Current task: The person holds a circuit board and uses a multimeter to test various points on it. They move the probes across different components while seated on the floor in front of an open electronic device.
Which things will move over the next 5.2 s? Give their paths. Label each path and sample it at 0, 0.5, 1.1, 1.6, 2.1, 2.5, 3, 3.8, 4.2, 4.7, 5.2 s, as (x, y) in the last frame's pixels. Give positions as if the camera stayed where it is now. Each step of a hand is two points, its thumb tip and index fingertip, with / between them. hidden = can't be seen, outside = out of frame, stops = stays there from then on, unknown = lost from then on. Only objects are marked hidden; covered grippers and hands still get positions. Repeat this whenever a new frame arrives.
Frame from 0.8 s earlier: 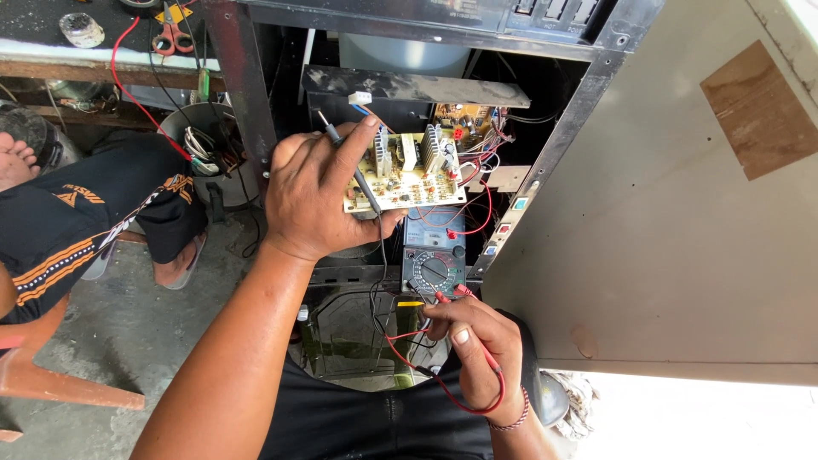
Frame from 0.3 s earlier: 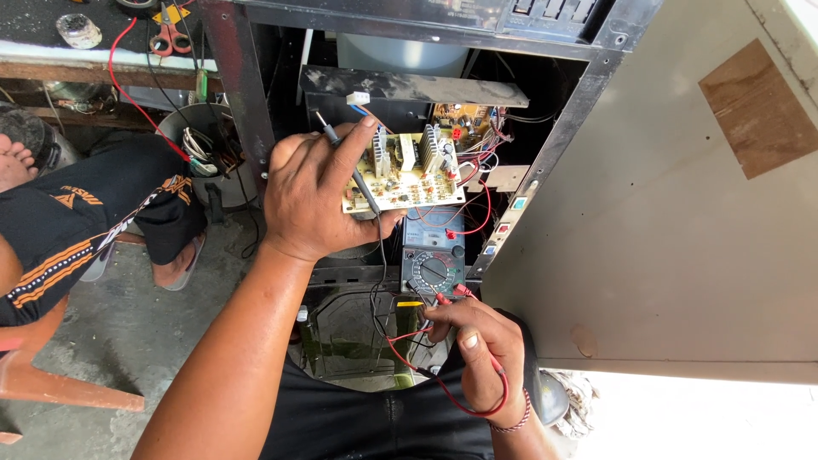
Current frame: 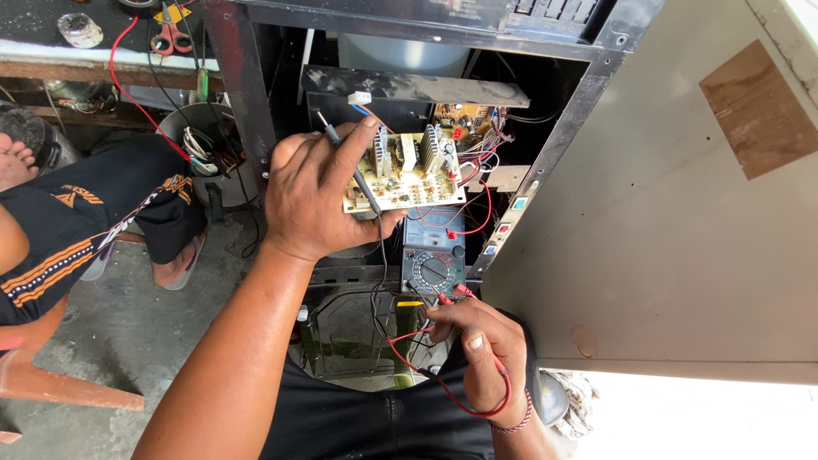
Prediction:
red test probe: (483, 345) (485, 347) (483, 347) (475, 343) (470, 344) stops
right hand: (469, 331)/(429, 316) (473, 335)/(431, 320) (468, 337)/(429, 322) (445, 333)/(426, 319) (431, 333)/(421, 323) (428, 334)/(418, 324) (422, 338)/(412, 329) (422, 336)/(415, 327) stops

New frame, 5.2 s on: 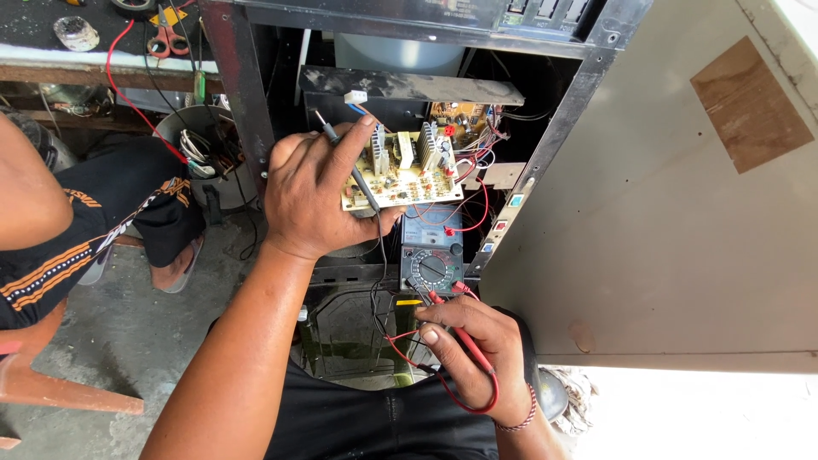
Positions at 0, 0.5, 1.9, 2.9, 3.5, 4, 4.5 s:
yellow circuit board: (401, 175) (402, 175) (405, 173) (393, 176) (384, 174) (406, 181) (404, 176)
black test probe: (353, 169) (353, 169) (356, 168) (350, 158) (342, 155) (354, 164) (359, 160)
red test probe: (464, 339) (506, 295) (500, 309) outside outside hidden hidden
gray analog multimeter: (432, 250) (432, 250) (449, 282) outside outside hidden hidden
left hand: (405, 212)/(368, 121) (405, 210)/(369, 121) (398, 207)/(372, 117) (379, 210)/(358, 115) (372, 207)/(351, 115) (394, 217)/(371, 122) (395, 209)/(371, 114)
right hand: (425, 329)/(419, 323) (463, 297)/(473, 270) (470, 333)/(471, 312) outside outside unknown

